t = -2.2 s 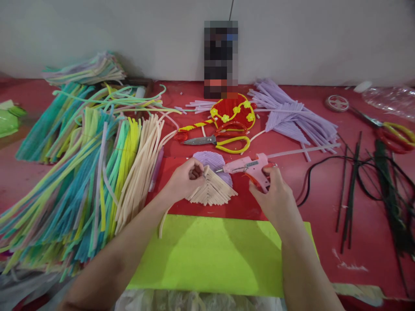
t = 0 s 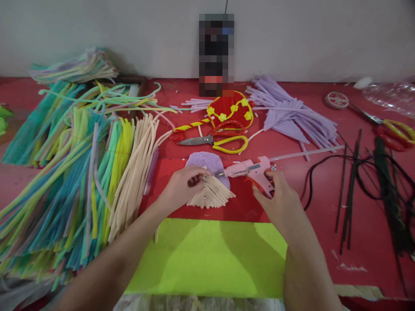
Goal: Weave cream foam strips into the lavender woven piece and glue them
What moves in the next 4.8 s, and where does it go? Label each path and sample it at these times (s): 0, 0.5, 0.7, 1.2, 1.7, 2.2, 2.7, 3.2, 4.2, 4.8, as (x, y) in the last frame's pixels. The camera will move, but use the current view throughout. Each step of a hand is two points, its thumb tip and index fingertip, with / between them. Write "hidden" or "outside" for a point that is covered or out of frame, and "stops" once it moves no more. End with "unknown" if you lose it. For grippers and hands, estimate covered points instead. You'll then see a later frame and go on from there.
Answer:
pink hot glue gun: (254, 169) (254, 169) (255, 169) (257, 171) (260, 172) (262, 174) (265, 175) (267, 177) (300, 165) (291, 161)
right hand: (254, 186)/(260, 179) (253, 186)/(261, 180) (254, 186)/(262, 180) (255, 187)/(263, 182) (259, 190)/(266, 184) (263, 190)/(270, 185) (266, 192)/(273, 188) (270, 194)/(277, 189) (287, 177)/(306, 175) (291, 167)/(303, 169)

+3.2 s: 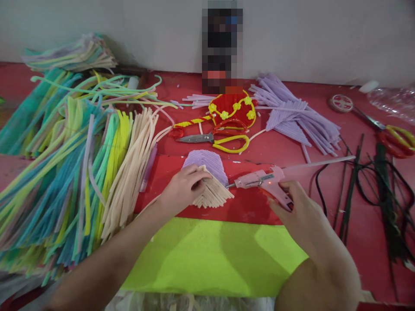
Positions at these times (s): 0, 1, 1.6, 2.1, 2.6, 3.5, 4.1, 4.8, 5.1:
pink hot glue gun: (267, 179) (301, 167) (292, 163) stops
left hand: (200, 180)/(210, 180) (200, 181)/(210, 180) (200, 180)/(208, 172) (198, 178)/(202, 169) (200, 178)/(203, 167) stops
right hand: (269, 196)/(276, 191) (288, 179)/(306, 178) (291, 169)/(303, 171) (217, 194)/(217, 188) (229, 187)/(223, 185) (233, 187)/(226, 188) (232, 190)/(226, 189) stops

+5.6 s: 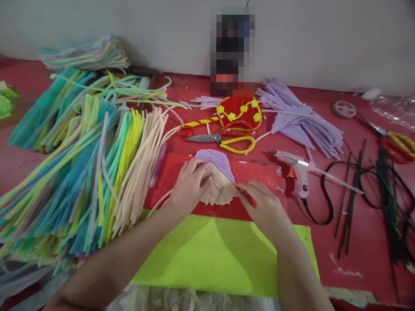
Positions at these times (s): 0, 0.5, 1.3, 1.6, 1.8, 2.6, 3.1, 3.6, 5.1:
left hand: (208, 175)/(212, 166) (207, 176)/(211, 167) (209, 176)/(212, 166) (208, 176)/(211, 168) (209, 176)/(212, 168) (209, 177)/(211, 168) (206, 180)/(211, 168) (206, 185)/(209, 172) (215, 184)/(212, 166)

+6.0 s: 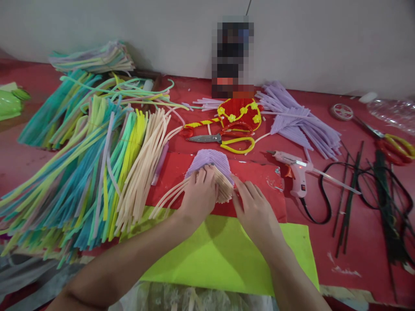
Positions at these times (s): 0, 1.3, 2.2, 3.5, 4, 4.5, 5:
right hand: (234, 194)/(229, 179) (234, 190)/(225, 180) (236, 190)/(225, 181) (236, 191)/(223, 181) (236, 190)/(223, 181) (234, 188)/(228, 180) (244, 181)/(239, 179)

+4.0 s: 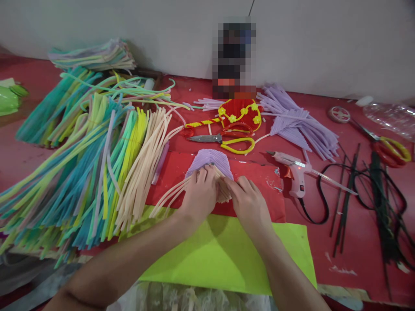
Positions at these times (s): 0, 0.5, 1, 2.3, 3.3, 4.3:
cream woven piece: (219, 185) (219, 185) (221, 185) (232, 159) (225, 159) (229, 161)
lavender woven piece: (210, 159) (210, 159) (210, 159) (255, 136) (240, 186) (226, 197)
left hand: (212, 183)/(213, 168) (215, 183)/(213, 166) (213, 182)/(212, 163) (230, 210)/(237, 201) (192, 143)/(199, 159) (223, 176)/(216, 164)
right hand: (236, 190)/(223, 181) (234, 187)/(228, 180) (244, 181)/(239, 179) (271, 137)/(267, 137) (246, 168)/(243, 161) (238, 180)/(235, 170)

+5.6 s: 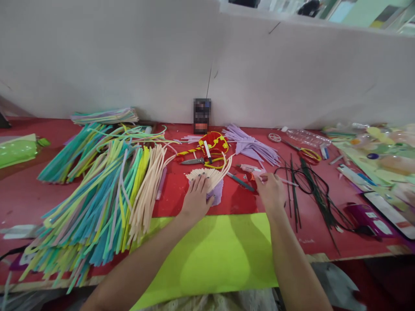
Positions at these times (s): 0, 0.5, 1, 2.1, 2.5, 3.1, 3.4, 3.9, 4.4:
white marker pen: (207, 149) (207, 149) (207, 149) (228, 168) (232, 179) (280, 174) (259, 174) (246, 175) (258, 175)
black marker cap: (209, 160) (209, 160) (209, 160) (211, 178) (211, 190) (201, 197) (179, 182) (176, 183) (174, 184)
left hand: (212, 196)/(210, 180) (211, 196)/(210, 180) (210, 196)/(209, 181) (204, 183)/(204, 171) (214, 192)/(212, 194) (200, 197)/(200, 200) (177, 185)/(179, 181) (177, 184)/(180, 179) (174, 184)/(175, 178)
right hand: (256, 176)/(258, 177) (261, 176)/(263, 180) (263, 167)/(266, 168) (217, 169)/(217, 176) (225, 177)/(221, 185) (273, 163)/(267, 178) (254, 171)/(252, 171) (243, 180)/(239, 182) (254, 180)/(250, 180)

